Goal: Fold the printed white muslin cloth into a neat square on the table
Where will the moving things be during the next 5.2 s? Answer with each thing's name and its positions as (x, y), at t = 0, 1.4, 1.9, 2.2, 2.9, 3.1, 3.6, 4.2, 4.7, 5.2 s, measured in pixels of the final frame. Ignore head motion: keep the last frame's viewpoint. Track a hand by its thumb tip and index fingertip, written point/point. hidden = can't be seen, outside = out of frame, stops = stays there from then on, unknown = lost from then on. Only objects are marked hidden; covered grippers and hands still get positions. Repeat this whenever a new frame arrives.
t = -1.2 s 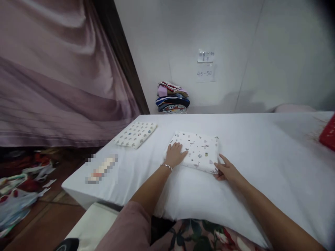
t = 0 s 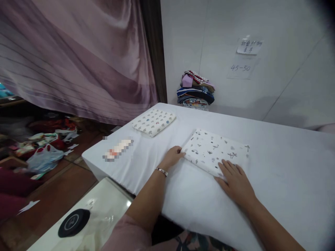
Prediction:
white printed muslin cloth: (217, 153) (219, 153) (217, 154) (217, 154) (208, 156) (205, 155) stops
left hand: (185, 153)/(183, 154) (209, 138)/(202, 131) (209, 138)/(203, 131) (210, 138)/(203, 131) (201, 133)/(198, 128) (204, 133)/(204, 129) (220, 156)/(218, 153) (214, 134)/(222, 130) (214, 132)/(218, 132) (219, 133)/(222, 132)
right hand: (218, 177)/(218, 164) (219, 177)/(217, 163) (228, 148)/(234, 141) (229, 147)/(232, 144) unknown

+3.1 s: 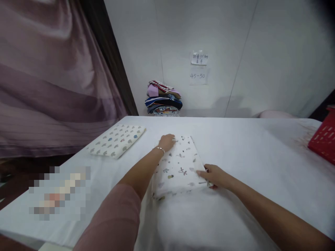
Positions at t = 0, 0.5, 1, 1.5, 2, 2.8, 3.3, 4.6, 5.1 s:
left hand: (175, 141)/(175, 137) (191, 162)/(190, 159) (185, 140)/(191, 134) (184, 138)/(188, 137) (189, 138)/(192, 135) (194, 143)/(193, 138) (193, 142)/(191, 136) (157, 192)/(160, 175) (144, 191)/(151, 174)
right hand: (197, 171)/(202, 176) (200, 172)/(203, 177) (203, 173)/(208, 177) (202, 175)/(205, 177) (202, 175)/(205, 178) (202, 175)/(205, 177) (197, 193)/(192, 173) (199, 191)/(192, 176) (193, 198)/(186, 183)

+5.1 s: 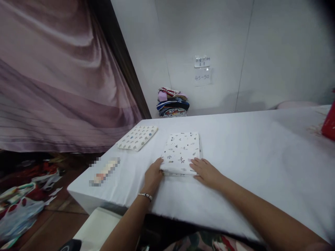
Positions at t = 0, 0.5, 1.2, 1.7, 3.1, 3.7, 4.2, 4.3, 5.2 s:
left hand: (158, 172)/(162, 160) (179, 163)/(181, 158) (202, 150)/(195, 149) (197, 151)/(194, 152) (201, 145)/(196, 144) (200, 137)/(195, 134) (197, 134)/(196, 131) stops
right hand: (196, 176)/(190, 166) (197, 173)/(192, 159) (200, 153)/(201, 154) (200, 155)/(201, 156) (195, 153)/(200, 162) (193, 164)/(198, 168) (194, 162)/(196, 167) (194, 162)/(197, 168) (193, 162)/(201, 170)

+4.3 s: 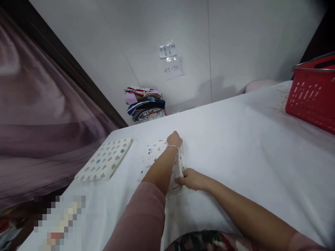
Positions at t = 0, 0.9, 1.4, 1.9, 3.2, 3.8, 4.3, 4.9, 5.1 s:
white printed muslin cloth: (162, 166) (162, 167) (163, 166) (163, 167) (164, 168) (169, 162) stops
left hand: (178, 139)/(177, 136) (176, 139)/(174, 136) (183, 139)/(176, 138) (176, 142)/(176, 140) (171, 199)/(178, 186) (148, 179)/(152, 169) (151, 194)/(152, 185) (152, 195)/(153, 186) (155, 193)/(155, 184)
right hand: (178, 181)/(183, 186) (176, 182)/(187, 189) (175, 190)/(188, 199) (190, 179)/(194, 184) (172, 144)/(175, 134) (195, 158)/(199, 155) (200, 166)/(195, 162) (207, 161)/(203, 156) (206, 164)/(199, 157)

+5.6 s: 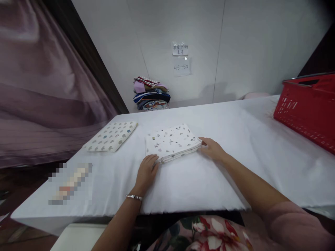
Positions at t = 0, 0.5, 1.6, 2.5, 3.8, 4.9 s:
right hand: (201, 149)/(198, 139) (199, 147)/(196, 138) (204, 144)/(201, 139) (198, 144)/(198, 140) (195, 145)/(199, 145) (197, 143)/(199, 141)

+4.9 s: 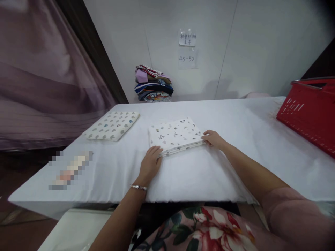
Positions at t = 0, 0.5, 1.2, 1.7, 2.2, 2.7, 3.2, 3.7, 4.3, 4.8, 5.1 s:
left hand: (160, 157)/(163, 150) (156, 158)/(158, 150) (154, 151)/(151, 159) (154, 149)/(151, 157) (154, 152)/(152, 159) (156, 152)/(153, 158) (154, 148)/(152, 150) (151, 147)/(147, 144) (150, 151)/(148, 148) (149, 149)/(147, 147) (149, 152)/(147, 149)
right hand: (201, 138)/(203, 136) (202, 139)/(204, 142) (202, 139)/(204, 142) (202, 139)/(204, 142) (202, 139)/(204, 143) (201, 139)/(203, 143) (200, 143)/(204, 144) (200, 142)/(201, 138) stops

